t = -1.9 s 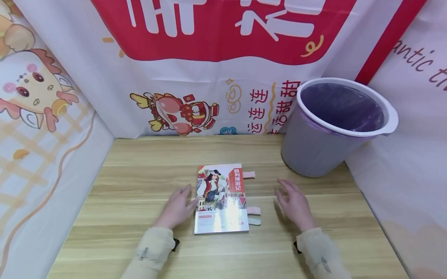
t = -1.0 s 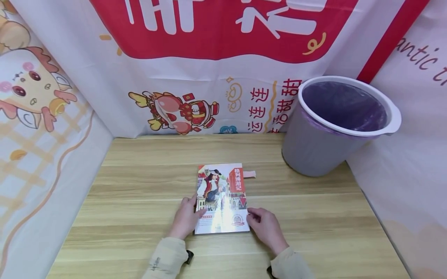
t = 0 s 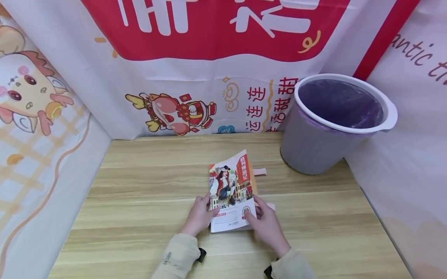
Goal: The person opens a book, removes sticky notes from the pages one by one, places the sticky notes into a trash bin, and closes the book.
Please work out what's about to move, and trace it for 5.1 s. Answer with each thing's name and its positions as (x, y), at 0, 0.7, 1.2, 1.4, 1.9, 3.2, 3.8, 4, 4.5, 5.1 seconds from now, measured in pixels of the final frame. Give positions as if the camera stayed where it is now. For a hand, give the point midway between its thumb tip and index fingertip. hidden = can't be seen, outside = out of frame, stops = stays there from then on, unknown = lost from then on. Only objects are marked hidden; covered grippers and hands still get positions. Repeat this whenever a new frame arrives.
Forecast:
illustrated paperback book: (232, 195) (236, 195) (235, 194) (234, 194) (232, 193) (215, 197) stops
left hand: (211, 198) (212, 199) (212, 199) (212, 199) (203, 202) (152, 195) (176, 190) (183, 189) (193, 189) (198, 190)
right hand: (244, 202) (248, 204) (246, 204) (245, 203) (238, 202) (194, 222) (192, 226) (192, 226) (193, 225) (218, 197)

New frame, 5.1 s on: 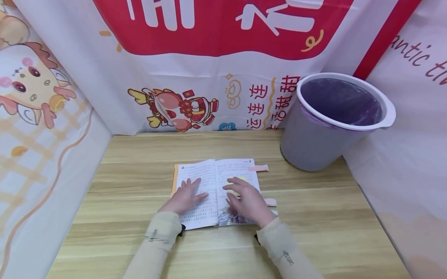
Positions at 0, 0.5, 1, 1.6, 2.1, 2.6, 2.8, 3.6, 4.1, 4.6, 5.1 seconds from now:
yellow square sticky note: (237, 184) (237, 184) (236, 186) (235, 185) (234, 182) (233, 181) (234, 180) (240, 173) (248, 170) (267, 164) (281, 170)
left hand: (201, 185) (217, 200) (223, 205) (223, 206) unknown
right hand: (221, 192) (233, 193) (232, 192) (229, 191) (234, 185) (236, 181) (237, 180) (245, 172) (253, 168) (271, 166) (286, 171)

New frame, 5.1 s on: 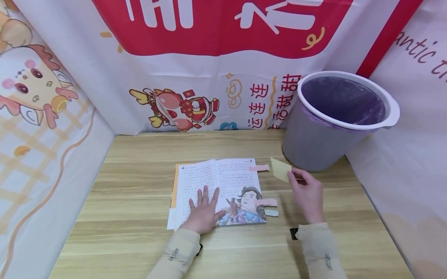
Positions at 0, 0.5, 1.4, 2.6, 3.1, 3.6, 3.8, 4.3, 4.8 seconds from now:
yellow square sticky note: (281, 170) (311, 152) (343, 94) hidden hidden hidden hidden hidden hidden
right hand: (286, 171) (319, 157) (349, 97) (339, 107) (332, 128) (310, 159) (301, 170) (285, 188) (273, 200)

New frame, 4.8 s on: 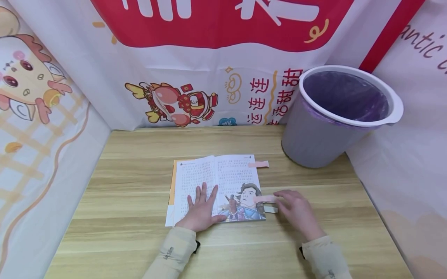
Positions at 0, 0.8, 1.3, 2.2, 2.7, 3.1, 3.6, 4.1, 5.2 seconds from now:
pink sticky strip: (265, 199) (263, 198) (260, 198) (259, 199) (259, 199) (260, 199) (264, 196) (279, 187) (369, 113)
right hand: (272, 197) (266, 201) (262, 199) (261, 199) (261, 198) (261, 198) (262, 196) (274, 186) (377, 118)

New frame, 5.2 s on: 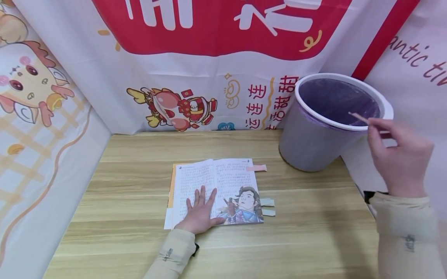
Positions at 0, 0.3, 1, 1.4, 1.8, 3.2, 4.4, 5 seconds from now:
pink sticky strip: (359, 117) (355, 105) hidden hidden hidden hidden hidden hidden
right hand: (366, 122) (362, 107) (346, 113) (350, 109) (315, 143) (258, 168) (250, 169) (250, 167)

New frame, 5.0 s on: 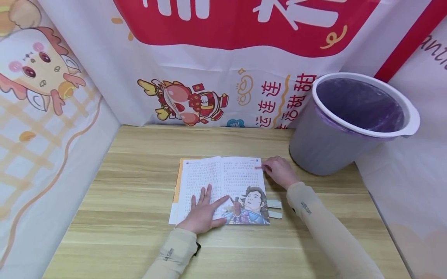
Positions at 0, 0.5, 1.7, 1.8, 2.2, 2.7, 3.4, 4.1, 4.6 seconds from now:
pink sticky strip: (259, 167) (270, 160) (364, 119) (368, 114) (361, 104) hidden hidden hidden hidden
right hand: (259, 167) (270, 160) (366, 121) (371, 116) (363, 108) (355, 113) (354, 119) (319, 168) (299, 190)

